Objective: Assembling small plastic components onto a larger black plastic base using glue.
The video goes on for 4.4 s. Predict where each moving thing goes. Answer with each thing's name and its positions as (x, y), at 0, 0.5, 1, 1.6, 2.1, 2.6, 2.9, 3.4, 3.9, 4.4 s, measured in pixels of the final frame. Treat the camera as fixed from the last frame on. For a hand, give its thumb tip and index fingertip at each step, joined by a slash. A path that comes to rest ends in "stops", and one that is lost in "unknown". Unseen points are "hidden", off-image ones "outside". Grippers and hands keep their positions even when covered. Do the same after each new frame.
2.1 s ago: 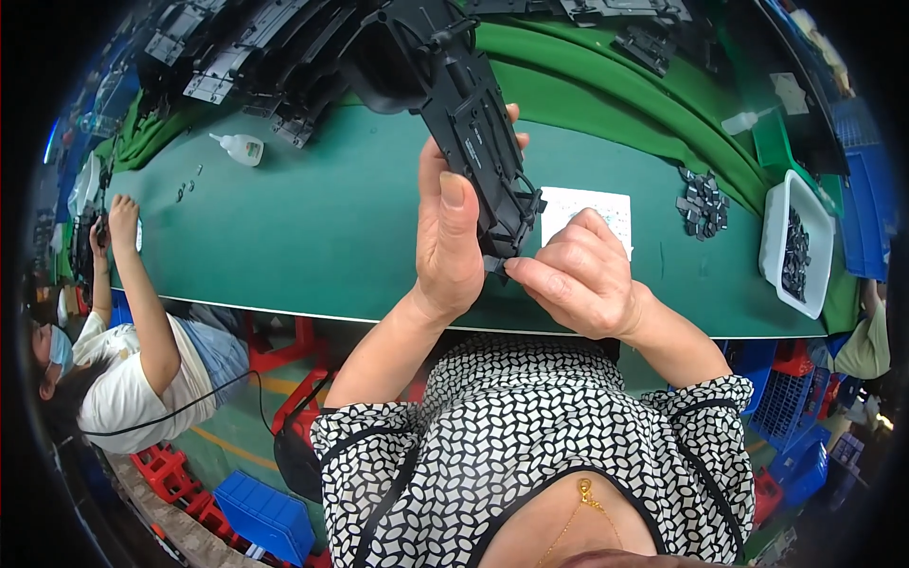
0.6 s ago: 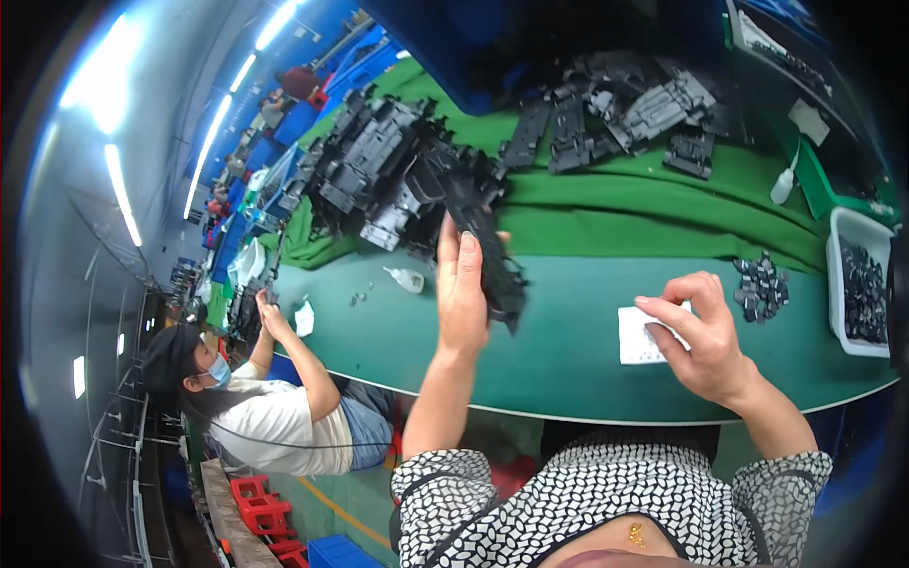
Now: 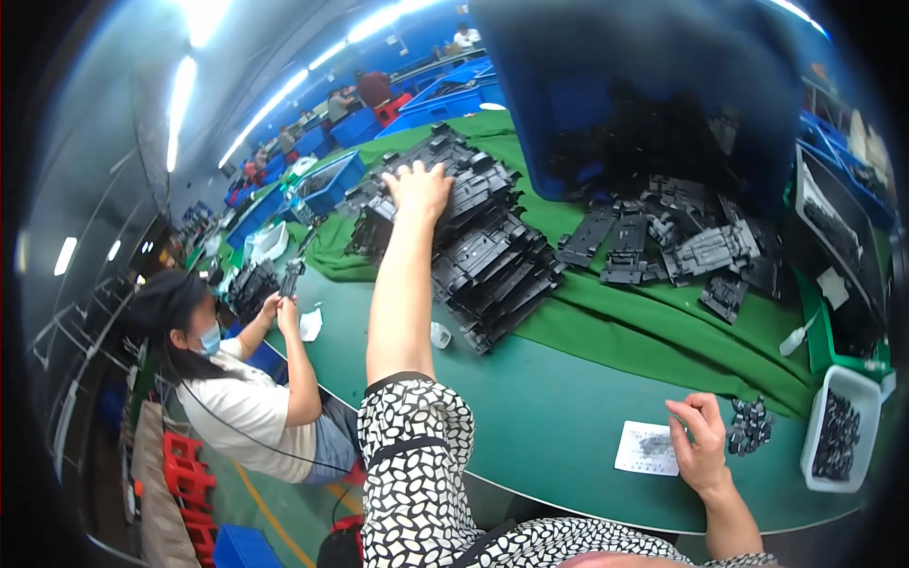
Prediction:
stack of black chassis bases: (494, 277) (492, 258) (483, 255) (478, 246) (468, 238) (451, 226) (446, 222) (441, 224) (488, 215) (488, 215)
large blue plastic bin: (639, 92) (639, 92) (639, 92) (639, 92) (639, 92) (639, 92) (639, 92) (639, 92) (639, 92) (667, 82)
left hand: (451, 181)/(441, 165) (543, 306)/(546, 259) (527, 282)/(530, 250) (526, 257)/(527, 233) (516, 240)/(518, 217) (493, 232)/(493, 210) (484, 227)/(485, 208) (475, 241)/(477, 215) (498, 234)/(491, 207) (531, 125)/(506, 100)
right hand: (675, 424)/(674, 407) (669, 421)/(669, 406) (664, 430)/(663, 418) (669, 431)/(667, 419) (674, 424)/(672, 414) (674, 425)/(673, 414) (675, 425)/(675, 414) (669, 426)/(669, 412) (679, 414)/(681, 394) (796, 143)/(800, 138)

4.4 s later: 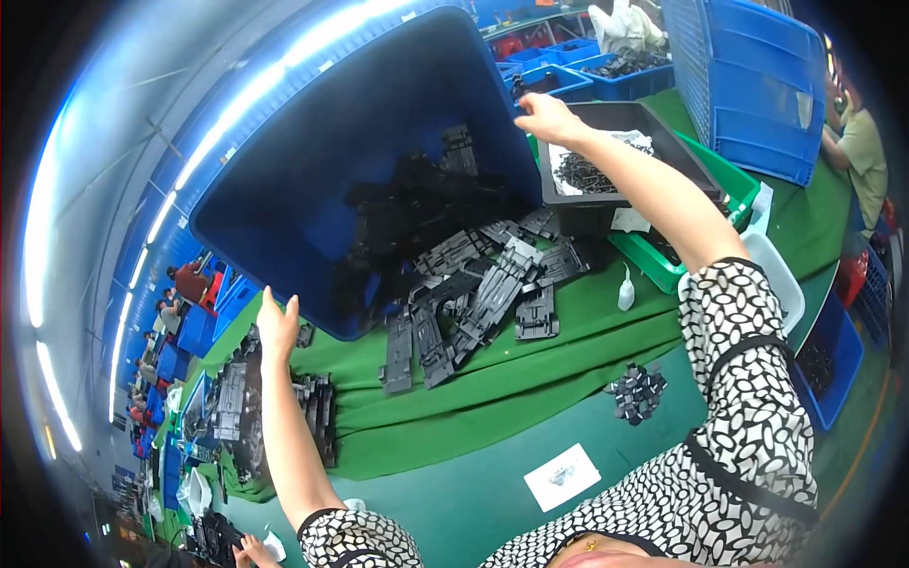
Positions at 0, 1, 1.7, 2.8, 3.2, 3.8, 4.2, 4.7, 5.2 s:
large blue plastic bin: (372, 173) (377, 202) (377, 207) (402, 194) (392, 190) (391, 184) (392, 180) (389, 210) (371, 226)
black tray of small parts: (618, 168) (618, 168) (618, 168) (621, 173) (624, 176) (627, 186) (634, 183) (641, 185) (641, 185)
left hand: (296, 298)/(267, 287) (268, 276)/(245, 280) (198, 162)/(203, 181) (234, 205)/(237, 204) (219, 232)/(222, 226) (221, 236)/(222, 228) (224, 235)/(227, 229) (243, 247)/(235, 237) (238, 299)/(245, 285)
right hand: (519, 121)/(523, 110) (498, 76)/(496, 72) (511, 79)/(507, 79) (618, 227)/(607, 187) (643, 206)/(634, 183) (686, 214)/(681, 198) (679, 225)/(682, 207) (657, 209)/(635, 170) (546, 147)/(542, 142)

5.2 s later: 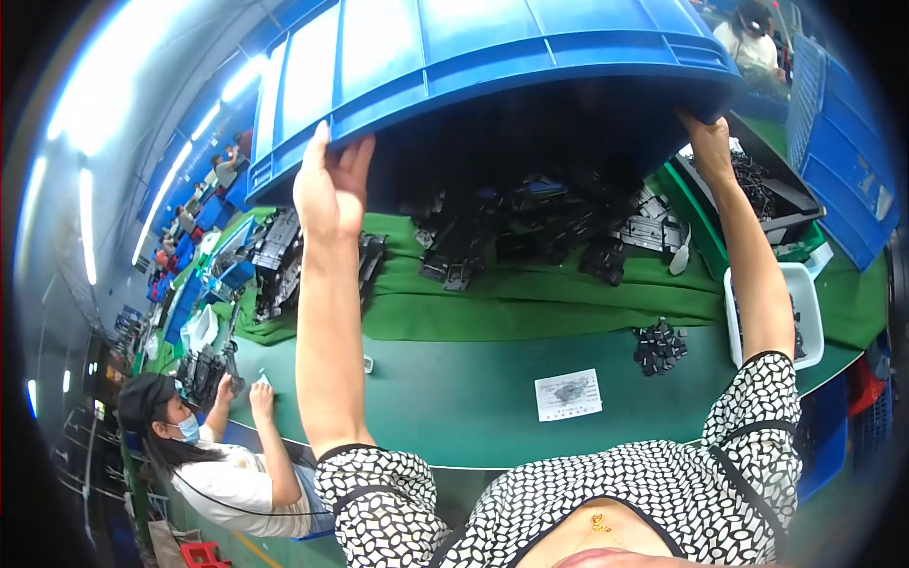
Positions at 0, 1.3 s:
large blue plastic bin: (490, 92) (514, 121)
left hand: (315, 130)/(325, 121) (296, 242)/(309, 227)
right hand: (676, 104)/(673, 99) (671, 155)/(662, 143)

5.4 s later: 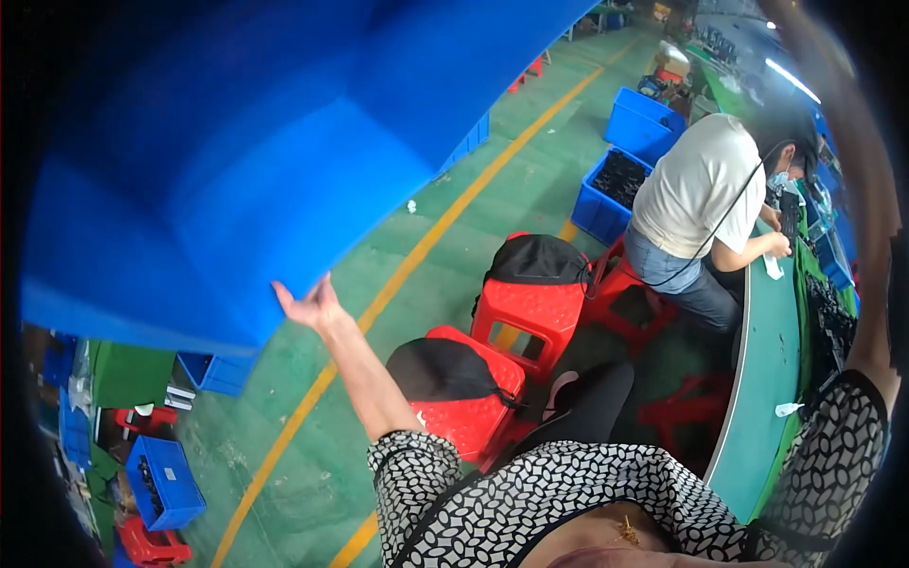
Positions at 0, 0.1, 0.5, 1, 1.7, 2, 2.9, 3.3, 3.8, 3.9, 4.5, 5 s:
large blue plastic bin: (263, 156) (266, 161) (326, 179) (370, 230) (370, 230) hidden hidden hidden hidden hidden hidden hidden
black plastic chassis base: hidden hidden hidden hidden hidden hidden (784, 488) (784, 488) (783, 489) (792, 482) (775, 498) (760, 519)
left hand: (271, 283)/(274, 267) (275, 299)/(277, 285) (268, 365)/(271, 357) (293, 341)/(291, 348) (386, 225)/(393, 214) (579, 220)/(601, 230) (731, 475)/(735, 491) (780, 469)/(789, 479) (785, 469)/(789, 470) (792, 467)/(793, 464) (778, 485)/(775, 487) (769, 502)/(767, 505)

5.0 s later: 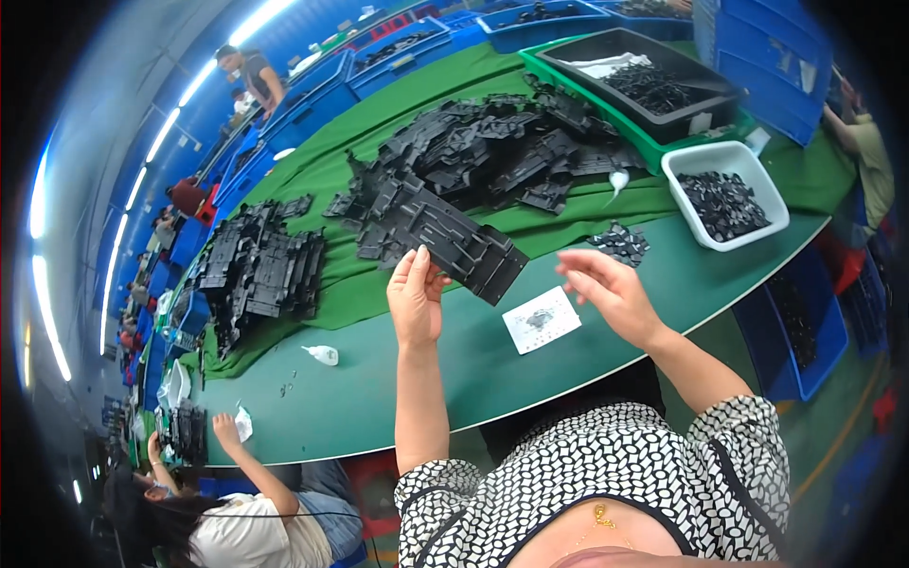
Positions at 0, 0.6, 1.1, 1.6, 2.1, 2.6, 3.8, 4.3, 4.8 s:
black plastic chassis base: (452, 239) (462, 275) (455, 273) (446, 283) (448, 287) (449, 286) (490, 273) (492, 279) (505, 288)
long-nozzle glue bottle: (618, 180) (618, 180) (618, 180) (618, 180) (618, 180) (618, 180) (343, 283) (339, 296) (335, 307)
left hand: (418, 253)/(424, 251) (397, 272)/(454, 233) (405, 266)/(452, 234) (398, 278)/(442, 244) (403, 279)/(441, 249) (401, 280)/(444, 250) (440, 269)/(484, 248) (430, 268)/(473, 248) (434, 266)/(481, 250)
right hand: (574, 281)/(560, 263) (517, 333)/(504, 341) (652, 237)/(645, 232) (649, 239)/(649, 235) (639, 247)/(632, 245) (653, 190)/(649, 185) (338, 280)/(341, 272) (336, 301)/(342, 289) (339, 313)/(338, 298)

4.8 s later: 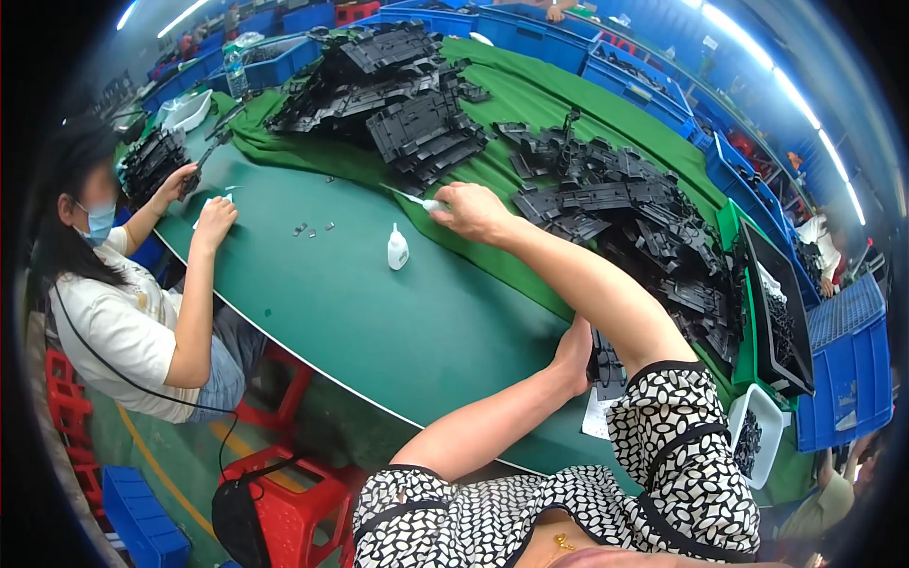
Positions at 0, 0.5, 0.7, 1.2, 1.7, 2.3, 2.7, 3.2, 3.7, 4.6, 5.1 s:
black plastic chassis base: (605, 358) (609, 351) (610, 353) (594, 332) (594, 338) (591, 334) (592, 337) (590, 335) (592, 336) (597, 338) (607, 336)
small black plastic piece: hidden hidden hidden (637, 324) (655, 398) (627, 413) (614, 411) (613, 418) (615, 412) (644, 403) (630, 403)
long-nozzle glue bottle: (438, 209) (436, 241) stops
right hand: (435, 217)/(445, 203) (440, 240)/(447, 234) (450, 239)/(461, 236) (640, 323)/(649, 337) (655, 404)/(664, 394) (635, 420)/(638, 415) (624, 418)/(629, 419) (623, 432)/(628, 427) (623, 420)/(627, 420) (648, 406)/(646, 411) (635, 417)/(644, 408)

